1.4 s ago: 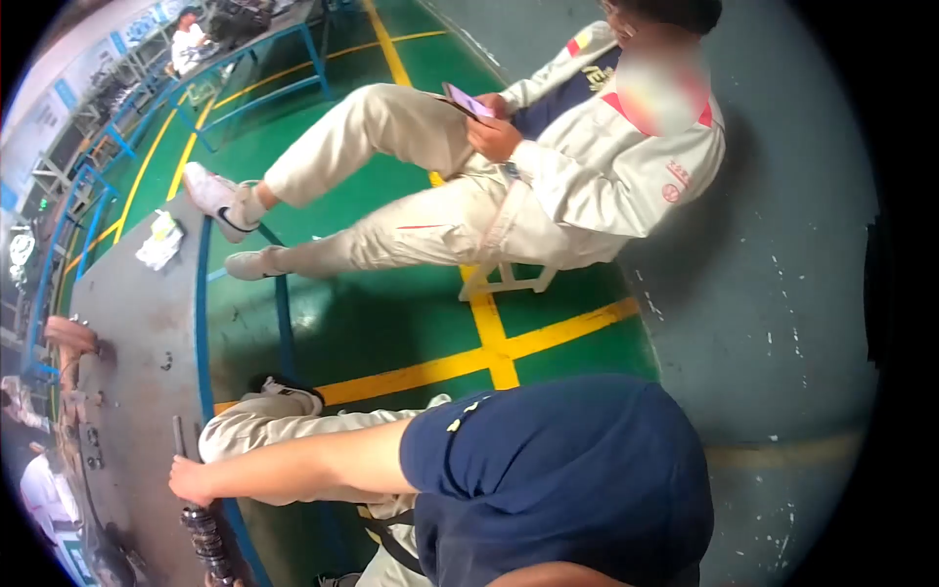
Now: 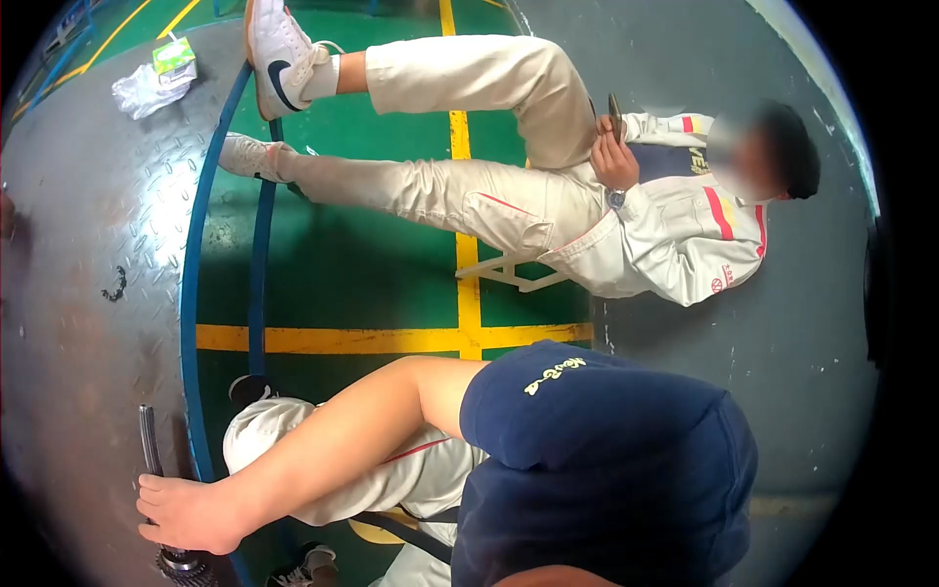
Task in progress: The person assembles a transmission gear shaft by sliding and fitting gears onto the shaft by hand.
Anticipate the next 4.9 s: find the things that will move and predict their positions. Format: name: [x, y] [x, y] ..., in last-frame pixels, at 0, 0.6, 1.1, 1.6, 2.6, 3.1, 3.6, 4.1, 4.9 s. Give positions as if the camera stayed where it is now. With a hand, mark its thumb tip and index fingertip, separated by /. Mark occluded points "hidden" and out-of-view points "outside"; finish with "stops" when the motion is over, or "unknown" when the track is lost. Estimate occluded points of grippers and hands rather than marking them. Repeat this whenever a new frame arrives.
steel transmission shaft with gears: hidden [185, 566] [203, 576] [193, 564] [197, 585] [199, 584] [200, 581] [202, 585] [193, 582]

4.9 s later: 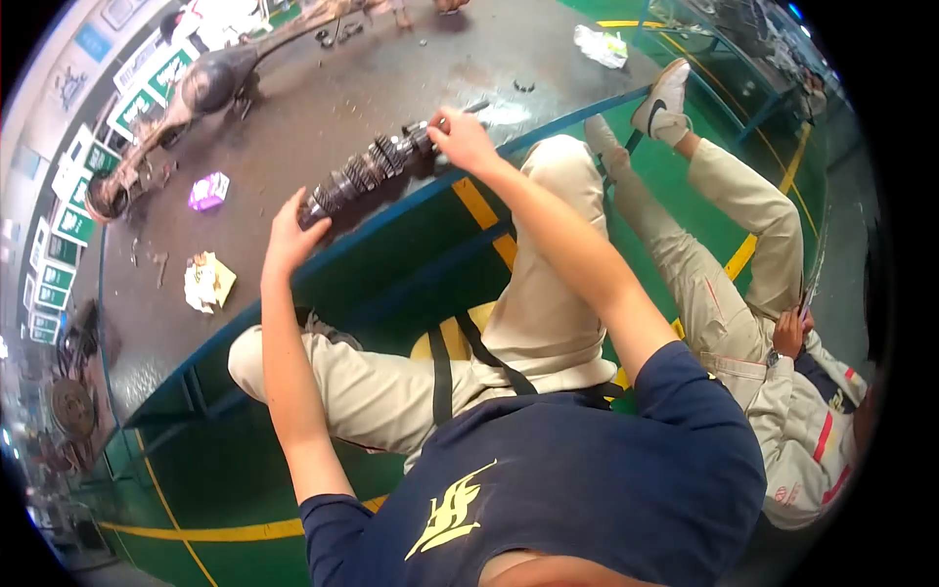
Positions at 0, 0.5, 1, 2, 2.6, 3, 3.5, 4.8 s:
left hand: [326, 222]/[303, 189] [307, 227]/[309, 208] [299, 217]/[305, 197] [304, 215]/[309, 201] [310, 213]/[310, 201] [315, 224]/[315, 217] [315, 218]/[310, 209] [312, 214]/[311, 205]
right hand: [427, 129]/[435, 127] [430, 133]/[438, 130] [441, 136]/[437, 124] [433, 132]/[420, 119] [443, 141]/[432, 132] [447, 145]/[434, 135] [449, 140]/[437, 135] [449, 160]/[428, 134]

